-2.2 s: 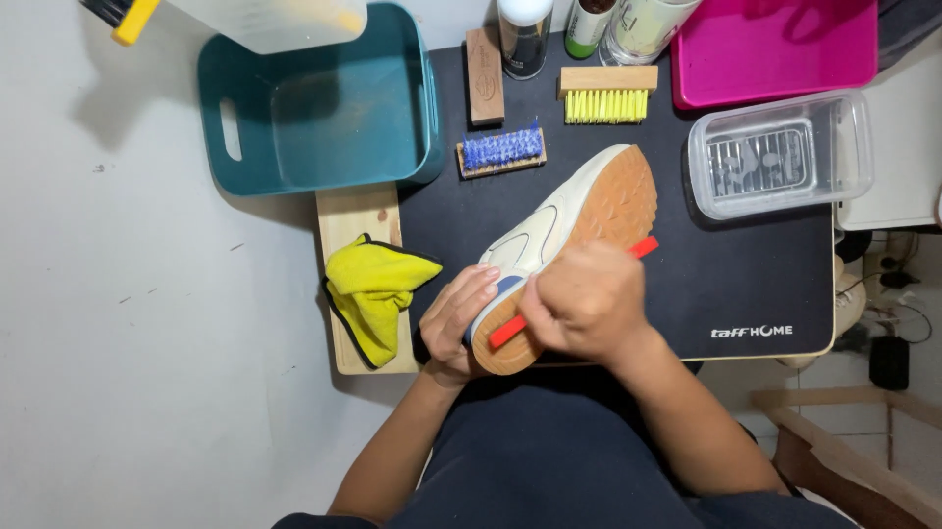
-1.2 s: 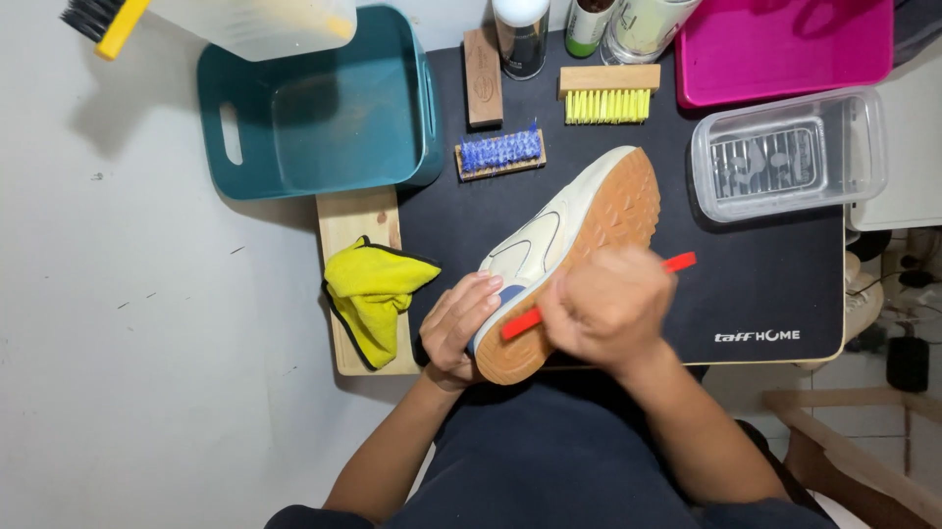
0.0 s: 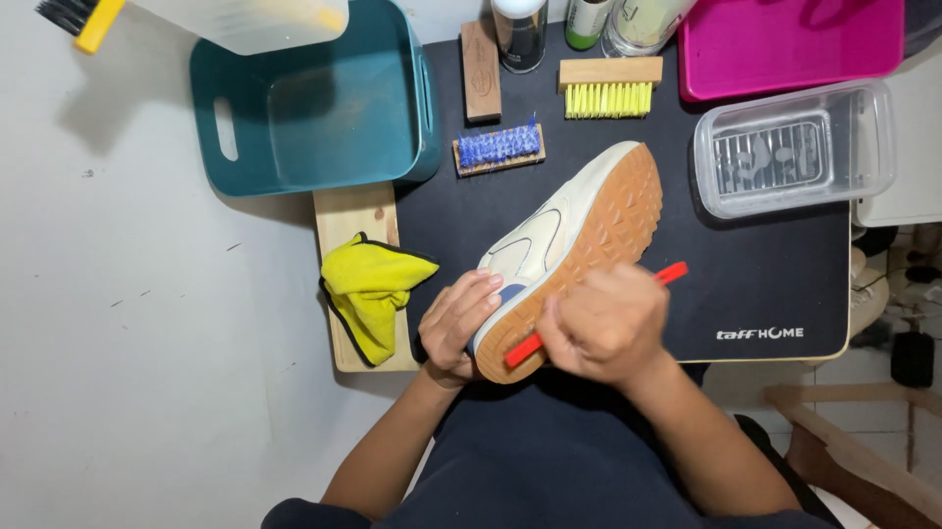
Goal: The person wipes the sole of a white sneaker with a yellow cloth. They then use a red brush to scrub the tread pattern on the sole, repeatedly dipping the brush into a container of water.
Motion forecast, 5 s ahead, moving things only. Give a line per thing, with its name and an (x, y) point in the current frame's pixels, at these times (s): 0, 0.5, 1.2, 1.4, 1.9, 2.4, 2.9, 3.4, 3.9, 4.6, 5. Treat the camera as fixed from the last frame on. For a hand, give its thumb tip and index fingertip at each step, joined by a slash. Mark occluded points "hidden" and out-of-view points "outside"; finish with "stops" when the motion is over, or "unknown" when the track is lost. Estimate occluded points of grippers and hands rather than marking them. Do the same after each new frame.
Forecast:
red scrubbing brush: (533, 344) (539, 361) (677, 270) (808, 212) (773, 134) (759, 153) (764, 145) (827, 153) (807, 188) (827, 184) (804, 184)
left hand: (510, 354)/(501, 301) (506, 352)/(499, 298) (495, 352)/(502, 294) (504, 340)/(498, 293) (507, 343)/(495, 294) (508, 341)/(495, 294) (507, 343)/(496, 297) (504, 340)/(495, 294) (505, 336)/(497, 294) stops
right hand: (551, 299)/(576, 338) (549, 313)/(577, 353) (691, 247)/(724, 292) (854, 197)/(845, 215) (819, 151)/(801, 149) (801, 163)/(767, 151) (816, 160)/(775, 140) (875, 179)/(843, 151) (846, 206)/(841, 186) (839, 209)/(846, 190) (815, 203)/(817, 196)

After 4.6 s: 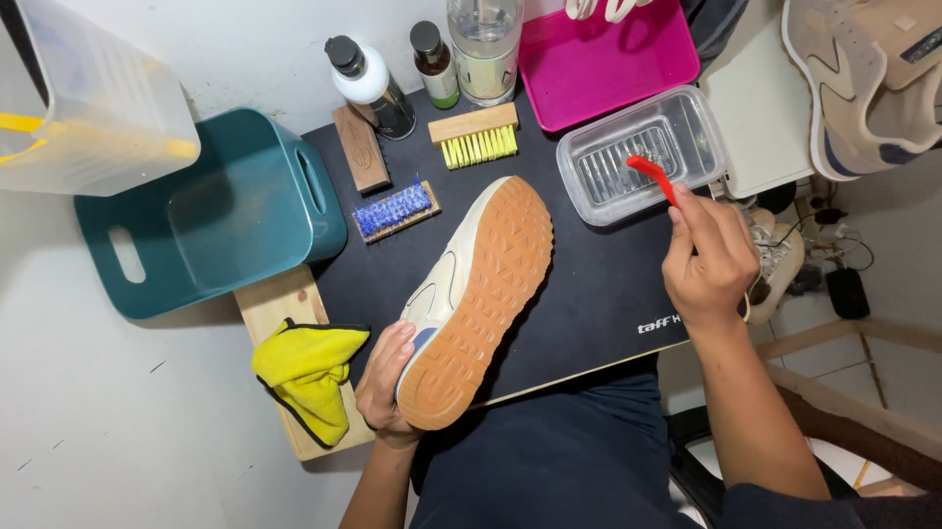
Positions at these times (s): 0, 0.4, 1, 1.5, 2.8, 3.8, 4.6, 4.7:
white sneaker with gum sole: (477, 298) (474, 297) (445, 304) (448, 306) (433, 286) (451, 286) stops
red scrubbing brush: (665, 185) (650, 188) (502, 348) (443, 416) (424, 360) (433, 405) (463, 346) (449, 378)
left hand: (425, 387)/(410, 347) (429, 387)/(414, 344) (452, 378)/(393, 333) (466, 397)/(416, 330) (447, 377)/(408, 328) (474, 386)/(428, 331) (471, 388)/(437, 339) (470, 392)/(436, 340)
right hand: (683, 203)/(678, 188) (663, 202)/(664, 196) (512, 318)/(538, 354) (453, 369)/(500, 394) (423, 303)/(469, 328) (423, 344)/(483, 372) (453, 281)/(513, 318) (438, 311)/(501, 347)

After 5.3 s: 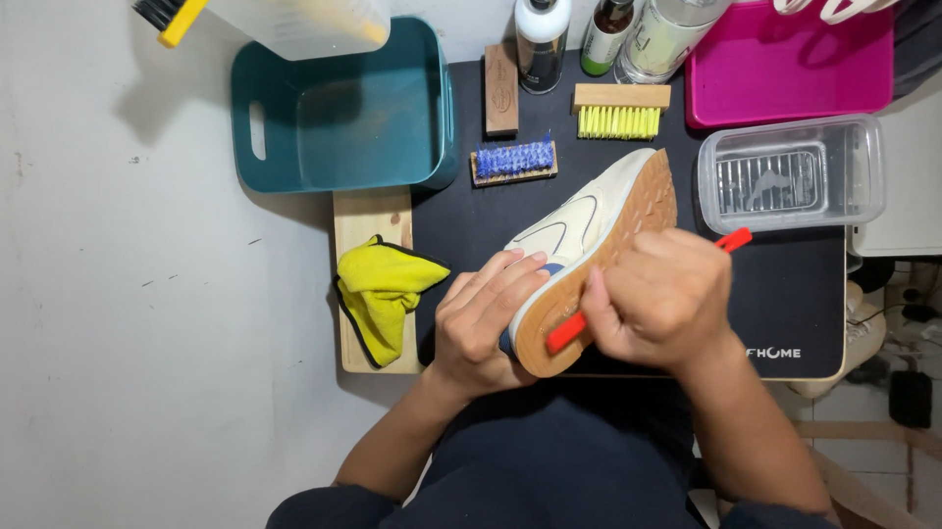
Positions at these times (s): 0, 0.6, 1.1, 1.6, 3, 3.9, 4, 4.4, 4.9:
white sneaker with gum sole: (592, 247) (590, 249) (595, 251) (594, 248) (600, 248) (586, 259) (586, 262) stops
red scrubbing brush: (574, 326) (591, 320) (570, 364) (574, 356) (566, 352) (758, 246) (806, 211) (765, 157) (765, 161)
left hand: (567, 335)/(550, 277) (564, 328)/(536, 265) (581, 333)/(541, 263) (581, 333)/(542, 267) (578, 334)/(542, 275) (555, 338)/(515, 278) (557, 344)/(511, 282) (525, 329)/(510, 293) (515, 315)/(507, 290)
right hand: (590, 271)/(629, 311) (608, 269)/(642, 311) (596, 316)/(618, 353) (605, 307)/(629, 353) (578, 301)/(608, 340) (784, 211)/(810, 287) (846, 185)/(858, 240) (804, 172)/(780, 149) (827, 188)/(783, 154)

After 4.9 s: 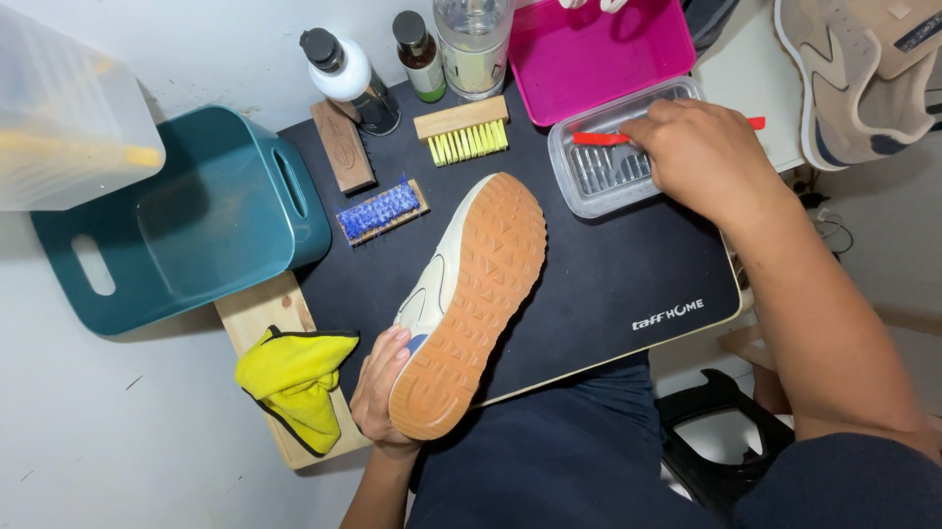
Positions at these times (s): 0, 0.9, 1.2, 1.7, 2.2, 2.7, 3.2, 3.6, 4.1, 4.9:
white sneaker with gum sole: (468, 304) (468, 304) (468, 305) (467, 305) (466, 302) (458, 310) (449, 317) (451, 316) (454, 308) (456, 307)
red scrubbing brush: (612, 140) (673, 170) (652, 177) (646, 186) (660, 217) (492, 384) (458, 384) (485, 346) (445, 394) (444, 394)
left hand: (418, 377)/(403, 354) (419, 384)/(403, 353) (422, 391)/(411, 353) (425, 388)/(410, 352) (423, 384)/(402, 353) (430, 399)/(402, 358) (414, 415)/(395, 366) (419, 413)/(400, 370) stops
right hand: (671, 152)/(626, 128) (694, 203)/(690, 172) (670, 201)/(662, 177) (664, 203)/(658, 187) (676, 226)/(666, 216) (504, 343)/(549, 375) (462, 337)/(501, 357) (489, 305)/(529, 326) (444, 349)/(484, 371) (443, 344)/(485, 371)

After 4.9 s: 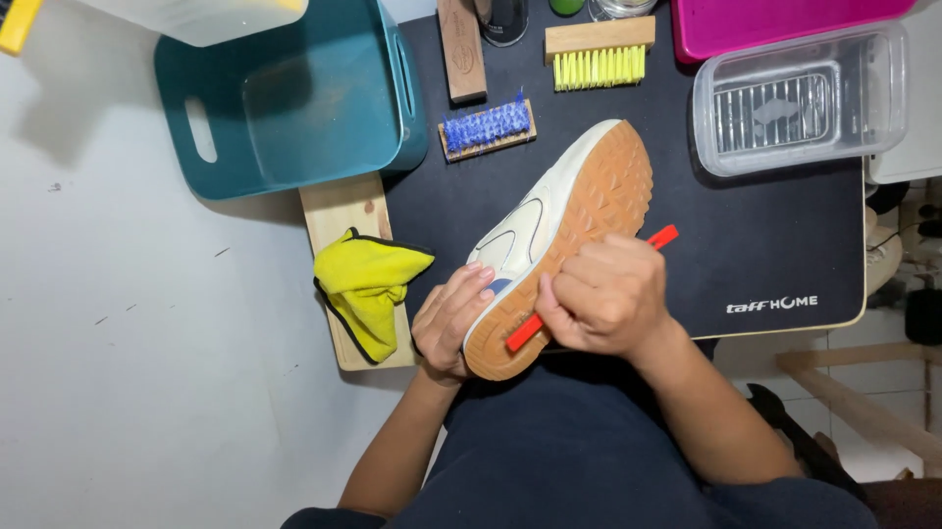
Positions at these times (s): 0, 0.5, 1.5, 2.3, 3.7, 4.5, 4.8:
red scrubbing brush: (531, 326) (584, 256) (543, 336) (617, 272) (606, 270) (583, 310) (612, 274)
right hand: (543, 274)/(578, 314) (609, 204)/(642, 251) (547, 282)/(585, 323) (643, 220)/(672, 270) (618, 221)/(657, 260) (590, 260)/(628, 296) (628, 224)/(661, 270)

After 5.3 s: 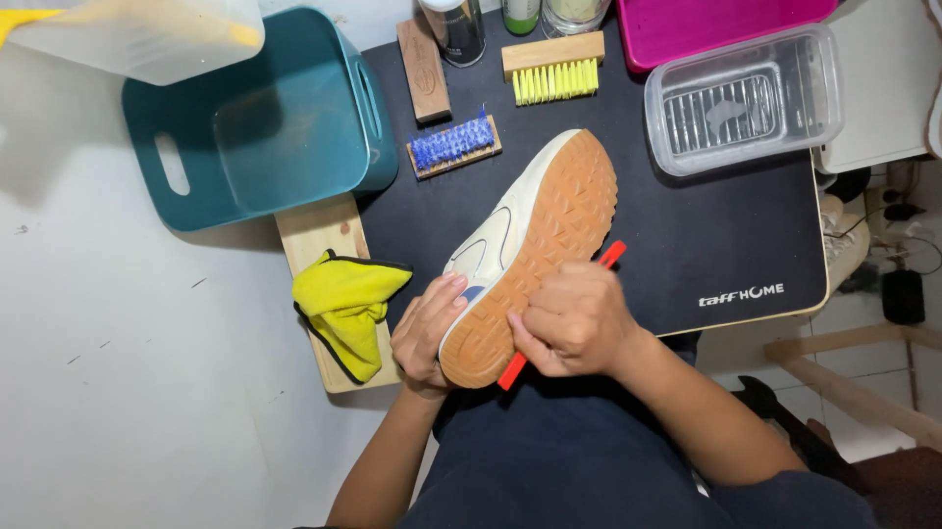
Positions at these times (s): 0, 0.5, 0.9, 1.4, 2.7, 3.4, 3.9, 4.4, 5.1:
red scrubbing brush: (517, 364) (540, 322) (528, 335) (603, 259) (562, 304) (631, 272) (571, 270) (584, 269) (569, 294)
right hand: (511, 312)/(550, 342) (544, 272)/(580, 307) (531, 285)/(563, 317) (607, 227)/(629, 287) (523, 313)/(579, 315) (605, 268)/(639, 288) (572, 268)/(570, 265) (588, 277)/(595, 286) (574, 306)/(582, 315)

